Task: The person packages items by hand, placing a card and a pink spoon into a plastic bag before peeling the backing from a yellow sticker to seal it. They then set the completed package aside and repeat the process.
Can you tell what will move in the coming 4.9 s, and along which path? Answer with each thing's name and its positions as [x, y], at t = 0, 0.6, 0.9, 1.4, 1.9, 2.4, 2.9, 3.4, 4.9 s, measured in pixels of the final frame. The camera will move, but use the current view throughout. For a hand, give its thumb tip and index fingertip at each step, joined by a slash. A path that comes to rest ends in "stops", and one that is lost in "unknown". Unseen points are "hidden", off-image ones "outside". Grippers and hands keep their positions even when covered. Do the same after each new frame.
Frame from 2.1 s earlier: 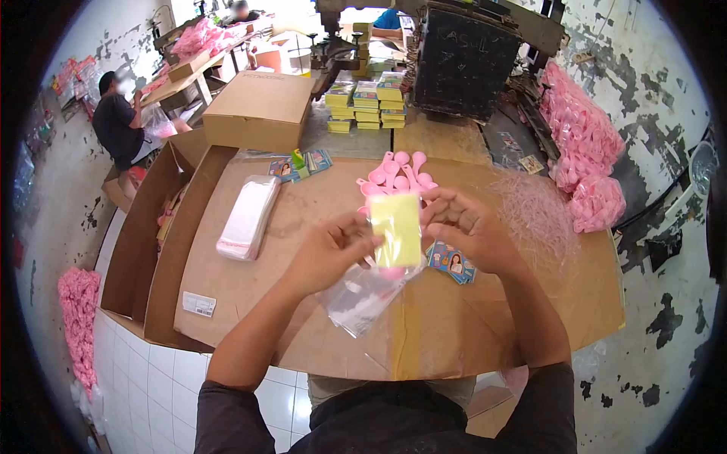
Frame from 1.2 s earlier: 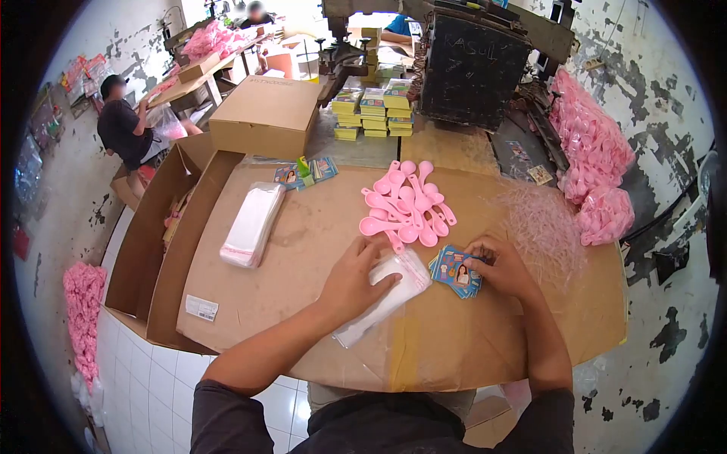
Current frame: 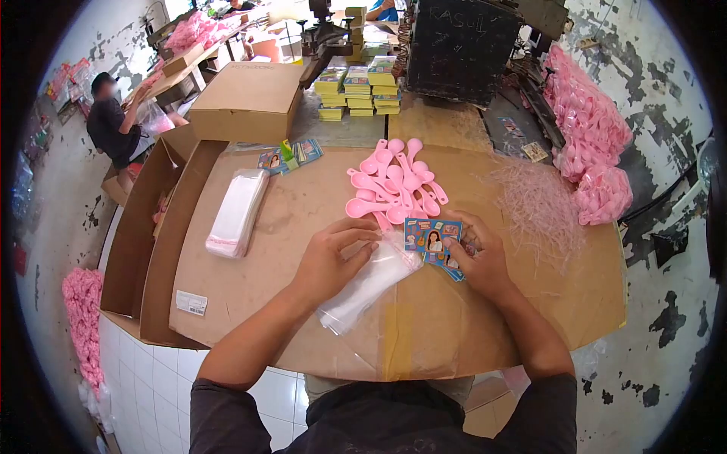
clear plastic bag: [369, 280] [361, 294] [368, 291] [369, 290] [366, 285] [370, 283] [365, 291] [362, 288] [374, 296]
blue picture card with yellow back: [433, 236] [418, 260] [405, 276] [378, 288] [374, 275] [379, 275] [374, 284] [367, 286] [372, 305]
pink plastic spoon: hidden hidden hidden [421, 205] [437, 202] [422, 217] [396, 220] [365, 290] [365, 327]
left hand: [376, 243]/[377, 236] [388, 264]/[392, 240] [393, 280]/[401, 241] [389, 270]/[398, 242] [383, 254]/[389, 232] [388, 255]/[391, 229] [385, 255]/[390, 230] [375, 242]/[387, 227] [379, 267]/[379, 231]
right hand: [448, 243]/[447, 215] [437, 259]/[431, 236] [424, 266]/[422, 244] [429, 200]/[432, 197] [452, 215]/[444, 198] [415, 207]/[407, 194] [399, 223]/[402, 167] [405, 220]/[392, 204] [384, 249]/[381, 230]

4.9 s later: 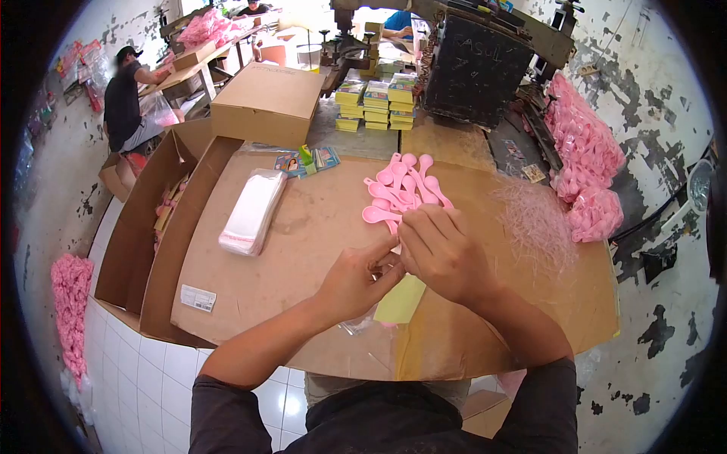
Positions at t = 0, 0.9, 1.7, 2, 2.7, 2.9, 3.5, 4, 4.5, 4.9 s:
clear plastic bag: [400, 293] [410, 277] [417, 275] [419, 275] [415, 255] [352, 178] hidden hidden hidden hidden
blue picture card with yellow back: [401, 300] [409, 284] [417, 276] [419, 275] [415, 253] [352, 176] hidden hidden hidden hidden
pink plastic spoon: [390, 322] [407, 308] [414, 304] [416, 304] [413, 285] [376, 216] hidden hidden hidden hidden
clear plastic bag: hidden hidden hidden hidden hidden [384, 284] [384, 284] [389, 281] [385, 291] [382, 300]
blue picture card with yellow back: hidden hidden hidden hidden hidden [463, 262] [461, 263] [461, 256] [455, 250] [431, 277]
left hand: [403, 268]/[403, 235] [405, 252]/[409, 227] [400, 255]/[409, 243] [400, 252]/[409, 241] [403, 257]/[405, 240] [336, 193]/[336, 190] [388, 260]/[382, 244] [389, 249]/[386, 242] [405, 267]/[407, 246] [413, 280]/[415, 259]
right hand: [410, 251]/[410, 232] [457, 258]/[449, 240] [437, 252]/[429, 247] [444, 252]/[433, 247] [438, 260]/[426, 235] [462, 225]/[454, 208] [468, 256]/[468, 246] [475, 240]/[473, 233] [464, 243]/[461, 231] [442, 268]/[436, 256]

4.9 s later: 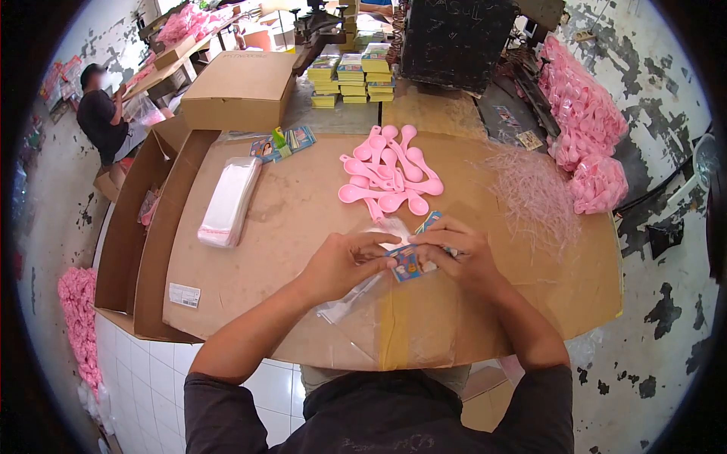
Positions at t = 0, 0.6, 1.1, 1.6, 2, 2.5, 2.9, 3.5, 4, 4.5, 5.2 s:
clear plastic bag: [358, 287] [362, 278] [360, 274] [360, 277] [387, 265] [393, 274] [382, 289] [385, 283] [389, 272] [399, 266] [402, 271]
blue picture card with yellow back: [412, 260] [379, 262] [376, 257] [383, 261] [395, 259] [399, 283] [386, 295] [387, 288] [389, 276] [399, 267] [401, 271]
pink plastic spoon: [425, 187] [423, 192] [423, 197] [382, 247] [385, 267] [381, 300] [377, 325] [376, 316] [387, 306] [399, 298] [401, 303]
left hand: [391, 264]/[394, 241] [385, 245]/[390, 223] [378, 234]/[384, 218] [379, 233]/[390, 223] [377, 240]/[387, 216] [393, 262]/[401, 229] [385, 256]/[385, 222] [385, 259]/[387, 225] [385, 243]/[391, 227] [383, 242]/[389, 226] [382, 247]/[392, 241]
right hand: [424, 249]/[416, 237] [420, 202]/[415, 191] [430, 186]/[427, 153] [411, 223]/[405, 190] [418, 241]/[404, 233] [405, 244]/[405, 231] [394, 249]/[384, 230] [500, 177]/[495, 176] [483, 206]/[481, 182] [416, 244]/[407, 231] [422, 247]/[414, 241]

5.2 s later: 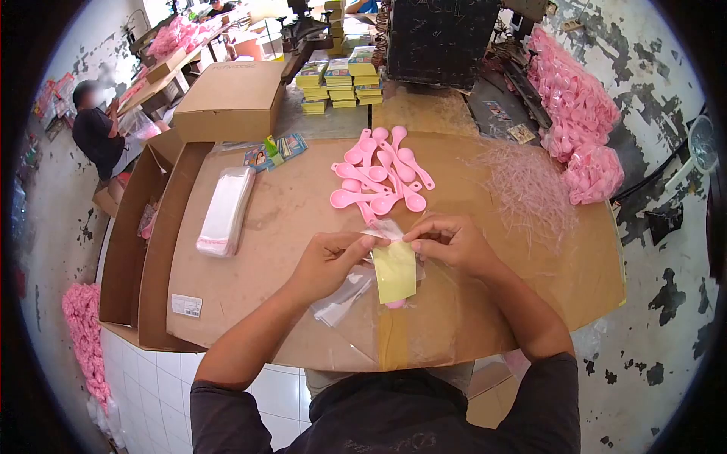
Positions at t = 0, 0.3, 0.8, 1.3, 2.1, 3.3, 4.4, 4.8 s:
clear plastic bag: [395, 271] [396, 271] [391, 247] [127, 186] hidden hidden hidden hidden
blue picture card with yellow back: [395, 271] [396, 269] [391, 245] [130, 186] hidden hidden hidden hidden
pink plastic spoon: [395, 303] [397, 301] [391, 282] hidden hidden hidden hidden hidden
blue picture card with yellow back: [438, 243] [438, 243] [438, 243] [438, 243] [414, 242] [422, 229] [365, 268] [363, 266]
pink plastic spoon: hidden hidden hidden [404, 192] [404, 192] [404, 192] [404, 192] [416, 181]
left hand: [374, 249]/[385, 242] [377, 251]/[386, 241] [376, 256]/[382, 238] [298, 192]/[295, 174] [358, 246]/[356, 235] [380, 261]/[384, 236] [372, 245]/[371, 223] [367, 236]/[372, 224]
right hand: [415, 246]/[407, 241] [413, 247]/[403, 234] [413, 248]/[401, 227] [444, 224]/[444, 206] [425, 243]/[422, 236] [430, 222]/[426, 210] [408, 233]/[407, 218] [427, 193]/[421, 170]

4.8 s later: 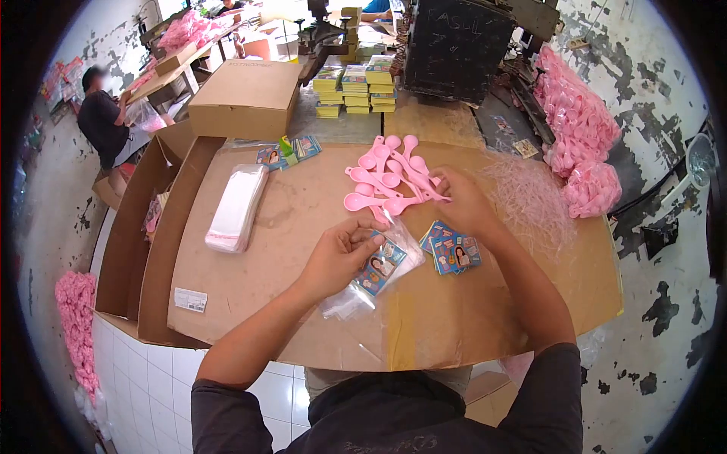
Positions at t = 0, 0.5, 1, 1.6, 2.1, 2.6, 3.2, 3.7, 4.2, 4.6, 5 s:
clear plastic bag: [370, 276] [374, 281] [372, 283] [365, 289] [394, 250] [393, 279] [391, 268] [396, 269] [407, 265] [409, 269] [407, 271]
blue picture card with yellow back: [381, 266] [386, 270] [384, 275] [375, 288] [384, 287] [395, 285] [392, 274] [395, 272] [407, 266] [407, 271] [405, 271]
pink plastic spoon: [429, 188] [423, 218] [417, 226] [366, 293] [376, 303] [388, 315] [393, 305] [397, 298] [409, 291] [411, 296] [407, 300]
left hand: [383, 238]/[387, 227] [391, 248]/[394, 231] [392, 251]/[397, 235] [391, 250]/[397, 240] [398, 265]/[408, 236] [389, 248]/[396, 224] [385, 246]/[388, 221] [385, 238]/[391, 219] [388, 244]/[394, 231] [385, 250]/[396, 238] [388, 250]/[396, 241]
right hand: [438, 201]/[433, 179] [423, 210]/[429, 171] [414, 218]/[432, 178] [406, 247]/[397, 244] [413, 244]/[416, 231] [408, 234]/[409, 216] [509, 185]/[505, 193] [474, 219]/[471, 191] [421, 246]/[413, 236] [428, 244]/[420, 240] [427, 248]/[419, 242]

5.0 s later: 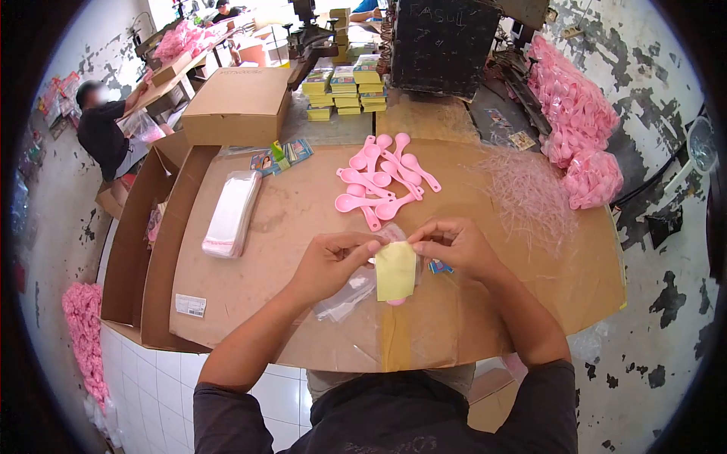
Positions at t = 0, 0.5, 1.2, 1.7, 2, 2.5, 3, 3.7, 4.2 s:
clear plastic bag: [395, 271] [395, 268] [174, 147] hidden hidden hidden hidden hidden hidden
blue picture card with yellow back: [395, 271] [395, 267] [170, 151] hidden hidden hidden hidden hidden hidden
pink plastic spoon: [396, 301] [398, 299] [192, 119] hidden hidden hidden hidden hidden hidden
clear plastic bag: hidden hidden [362, 274] [362, 274] [368, 271] [357, 279] [358, 275] [353, 294] [359, 286]
blue picture card with yellow back: [449, 251] [449, 251] [449, 251] [453, 247] [445, 233] [400, 268] [419, 237] [410, 259] [374, 276]
left hand: [376, 250]/[385, 240] [376, 251]/[383, 237] [199, 174]/[211, 156] [369, 253]/[364, 236] [367, 249]/[362, 240] [360, 242]/[357, 236] [365, 239]/[363, 224] [389, 267]/[389, 233] [379, 257]/[378, 224]
right hand: [417, 247]/[409, 241] [414, 244]/[406, 229] [454, 223]/[449, 205] [458, 242]/[460, 229] [449, 229]/[448, 222] [411, 265]/[405, 251] [423, 240]/[419, 219] [420, 252]/[412, 234] [405, 259]/[396, 252]

